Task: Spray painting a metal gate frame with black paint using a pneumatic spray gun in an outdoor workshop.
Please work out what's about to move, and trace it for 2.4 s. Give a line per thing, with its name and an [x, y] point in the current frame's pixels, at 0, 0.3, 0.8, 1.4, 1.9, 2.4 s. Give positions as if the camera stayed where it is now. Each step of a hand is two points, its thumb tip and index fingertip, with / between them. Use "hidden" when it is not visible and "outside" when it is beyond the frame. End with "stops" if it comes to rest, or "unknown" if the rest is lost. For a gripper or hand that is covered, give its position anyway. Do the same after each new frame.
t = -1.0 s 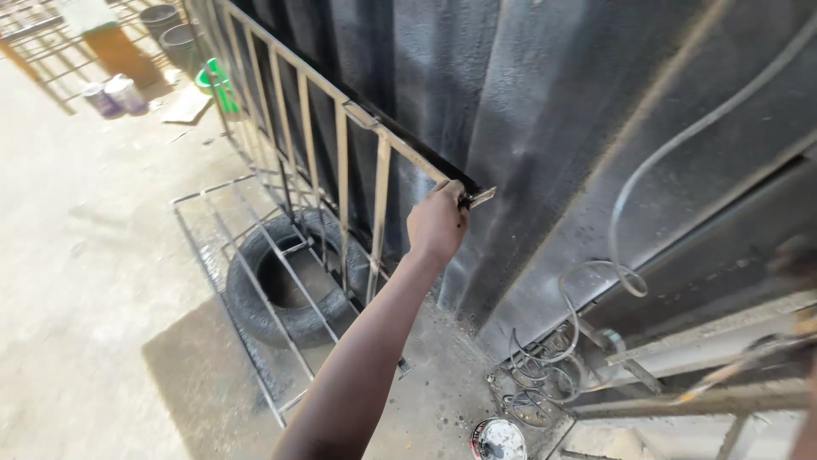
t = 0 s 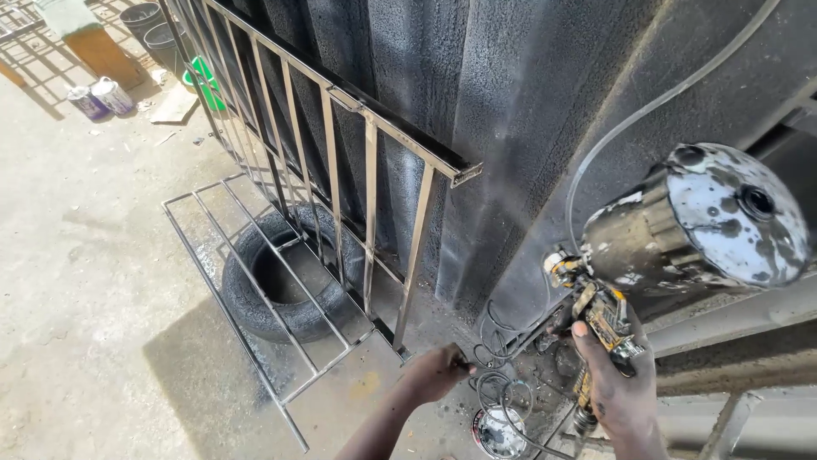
paint-stained spray gun with metal cup: [632, 262] [642, 278] [610, 284] [566, 303] [476, 343] [445, 375]
thin black coiled air hose: [498, 390] [499, 388] [483, 379] [455, 364] [421, 372] [418, 430]
left hand: [475, 368]/[459, 374] [478, 366]/[463, 370] [464, 367]/[448, 372] [458, 398]/[456, 402] [423, 379]/[407, 401] [418, 412]/[411, 428]
right hand: [581, 332]/[603, 298] [598, 348]/[610, 321] [560, 342]/[575, 308] [511, 342]/[528, 328] [445, 370]/[451, 364] [422, 404]/[426, 410]

